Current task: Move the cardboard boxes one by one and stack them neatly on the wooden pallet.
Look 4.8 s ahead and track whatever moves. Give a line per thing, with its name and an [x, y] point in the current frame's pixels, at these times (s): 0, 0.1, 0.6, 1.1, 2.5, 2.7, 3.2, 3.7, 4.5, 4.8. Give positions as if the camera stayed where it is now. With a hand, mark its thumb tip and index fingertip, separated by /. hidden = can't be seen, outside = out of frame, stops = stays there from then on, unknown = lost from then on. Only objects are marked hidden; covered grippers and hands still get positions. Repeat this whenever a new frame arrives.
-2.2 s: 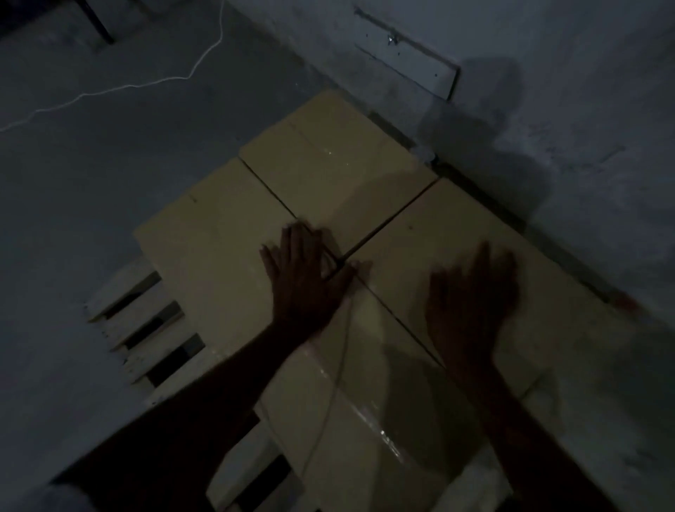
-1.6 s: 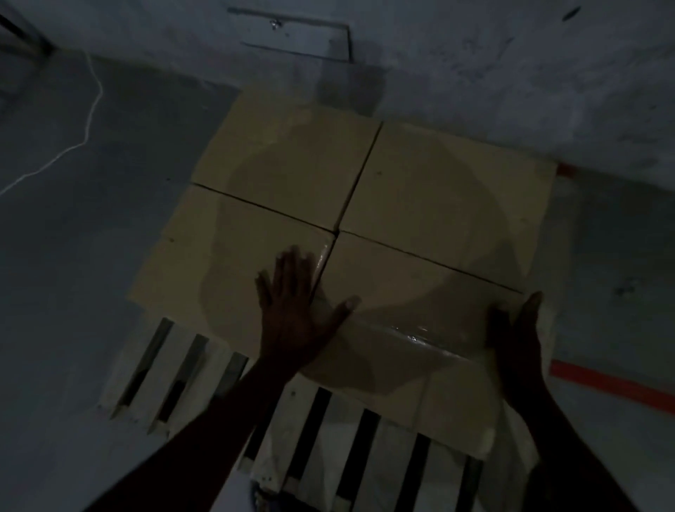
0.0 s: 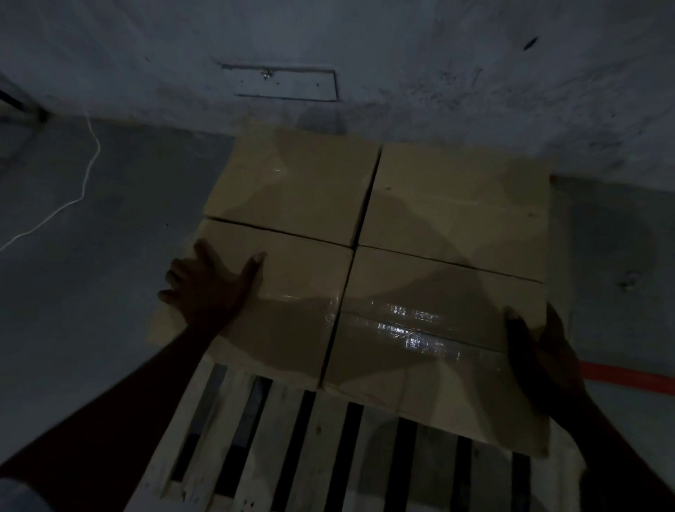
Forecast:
brown cardboard box: [297, 185] [297, 185] [297, 185] [297, 185] [303, 171] [303, 173] [295, 182] stops
brown cardboard box: [459, 209] [459, 209] [459, 209] [449, 220] [457, 207] stops
left hand: [256, 255]/[199, 248] [262, 271]/[215, 253] [375, 325]/[312, 315] [413, 321]/[334, 323] [363, 285]/[293, 285] [364, 286]/[294, 284] [358, 299]/[303, 288] [284, 318]/[252, 266] [286, 404]/[288, 311] [237, 308]/[194, 277]
right hand: [507, 310]/[536, 302] [506, 304]/[556, 289] [413, 228]/[430, 196] [416, 167]/[439, 149] [221, 215]/[209, 200] [225, 216]/[209, 197] [329, 269]/[324, 244] [429, 357]/[476, 314] [365, 445]/[406, 346] [426, 379]/[497, 382]

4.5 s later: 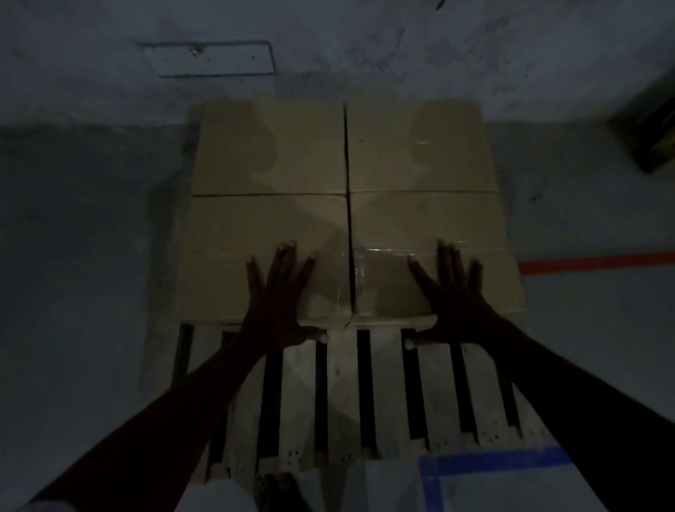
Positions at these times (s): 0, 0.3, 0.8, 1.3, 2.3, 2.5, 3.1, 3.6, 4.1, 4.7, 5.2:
left hand: [331, 333]/[307, 260] [260, 268]/[205, 252] [256, 262]/[194, 259] [247, 183]/[192, 174] [271, 217]/[218, 177] [275, 210]/[229, 181] [330, 239]/[309, 207] [334, 201]/[319, 175] [333, 199]/[318, 171] [336, 199]/[317, 172] [334, 244]/[310, 213]
right hand: [405, 341]/[414, 261] [436, 279]/[484, 270] [461, 269]/[516, 269] [465, 185]/[503, 176] [428, 216]/[478, 177] [428, 209]/[472, 179] [387, 237]/[407, 201] [372, 190]/[392, 161] [369, 190]/[386, 165] [368, 191]/[387, 166] [372, 246]/[392, 216]

